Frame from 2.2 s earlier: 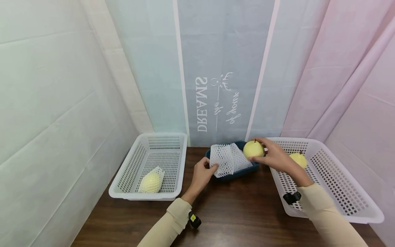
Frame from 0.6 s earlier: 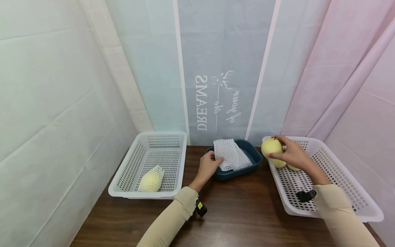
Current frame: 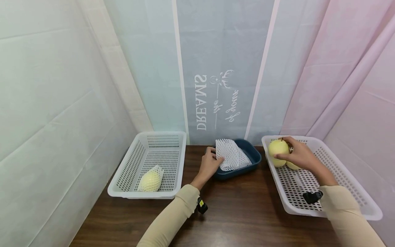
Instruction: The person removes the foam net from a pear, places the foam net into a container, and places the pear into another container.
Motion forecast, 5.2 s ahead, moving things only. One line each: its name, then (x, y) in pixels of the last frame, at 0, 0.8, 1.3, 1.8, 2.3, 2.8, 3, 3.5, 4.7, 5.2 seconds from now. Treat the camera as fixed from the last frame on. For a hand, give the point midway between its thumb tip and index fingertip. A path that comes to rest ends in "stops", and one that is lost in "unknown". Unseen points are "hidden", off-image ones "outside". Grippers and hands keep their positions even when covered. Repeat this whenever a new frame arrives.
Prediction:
yellow pear: (278, 150) (281, 157) (281, 161) (281, 163) (281, 166) (281, 169) (281, 170) (282, 172) (282, 172) (285, 174)
left hand: (223, 155) (225, 157) (225, 160) (229, 161) (235, 163) (237, 166) (237, 166) (237, 167) (235, 166) (234, 166)
right hand: (282, 148) (285, 156) (284, 160) (284, 162) (285, 168) (286, 172) (287, 173) (288, 173) (287, 172) (286, 166)

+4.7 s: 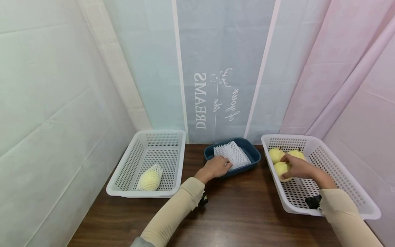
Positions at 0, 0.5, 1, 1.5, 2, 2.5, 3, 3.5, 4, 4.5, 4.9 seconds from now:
left hand: (235, 166) (234, 165) (230, 162) (228, 161) (225, 158) (220, 157) (214, 157) (206, 157) (197, 156) (190, 157) (183, 158)
right hand: (287, 171) (286, 165) (284, 160) (280, 160) (270, 158) (258, 159) (245, 160) (231, 161) (219, 164) (211, 165) (205, 165)

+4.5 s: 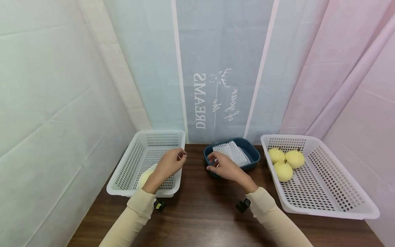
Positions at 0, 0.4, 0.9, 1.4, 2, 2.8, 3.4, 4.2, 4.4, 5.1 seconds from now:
yellow pear: (146, 178) (146, 178) (146, 178) (146, 178) (146, 178) (155, 178) (153, 178) (154, 178) (154, 177) (157, 175)
white foam net: (148, 174) (148, 174) (148, 174) (148, 174) (148, 174) (160, 172) (157, 173) (158, 173) (158, 173) (162, 171)
left hand: (189, 157) (183, 158) (174, 161) (167, 161) (162, 165) (159, 174) stops
right hand: (210, 165) (204, 165) (198, 164) (193, 163) (189, 162) (185, 163) (183, 164) (182, 164) (182, 164) (181, 167)

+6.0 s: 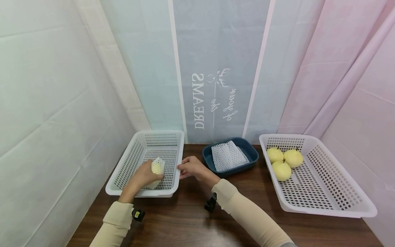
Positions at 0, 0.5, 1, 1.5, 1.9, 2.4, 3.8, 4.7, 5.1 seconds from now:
yellow pear: (156, 169) (157, 167) (159, 164) (162, 161) (165, 158) (171, 155) (178, 154) (186, 156) (191, 158)
white foam net: (158, 166) (159, 164) (161, 161) (164, 158) (166, 155) (172, 152) (179, 151) (187, 154) (192, 155)
left hand: (159, 170) (161, 169) (163, 166) (167, 163) (171, 159) (179, 157) (186, 153) (193, 155) (196, 155)
right hand: (180, 168) (180, 168) (180, 168) (181, 167) (183, 163) (182, 162) (187, 159) (196, 160) (201, 161)

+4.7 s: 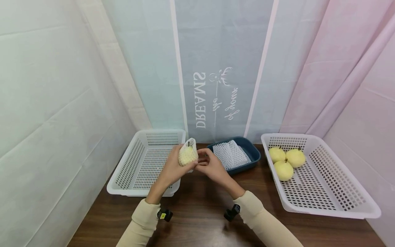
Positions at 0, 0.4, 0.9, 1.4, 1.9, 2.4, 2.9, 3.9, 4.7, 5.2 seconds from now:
yellow pear: (188, 156) (193, 158) (198, 160) (203, 163) (207, 168) (213, 174) (217, 181) (219, 188) stops
white foam net: (189, 153) (193, 155) (199, 158) (204, 161) (208, 166) (213, 172) (217, 180) (219, 187) stops
left hand: (194, 154) (198, 155) (203, 159) (208, 162) (213, 168) (218, 175) (221, 182) (224, 188) stops
right hand: (197, 160) (202, 161) (208, 163) (214, 166) (219, 171) (224, 177) (228, 184) (230, 191) (229, 179) (224, 181)

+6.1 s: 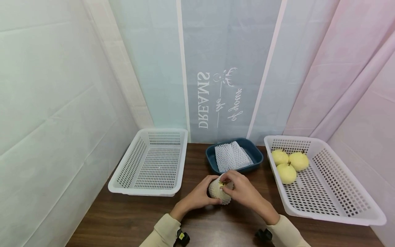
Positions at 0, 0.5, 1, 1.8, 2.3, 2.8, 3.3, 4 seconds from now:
yellow pear: (220, 191) (219, 191) (219, 190) (220, 190) (223, 186) (225, 184) (227, 180) (228, 176)
white foam net: (218, 191) (215, 191) (215, 190) (215, 190) (218, 187) (219, 185) (219, 183) (219, 180)
left hand: (226, 191) (224, 192) (220, 192) (221, 192) (222, 189) (221, 186) (221, 184) (219, 182)
right hand: (224, 187) (222, 192) (223, 191) (224, 191) (227, 188) (228, 184) (230, 180) (230, 176)

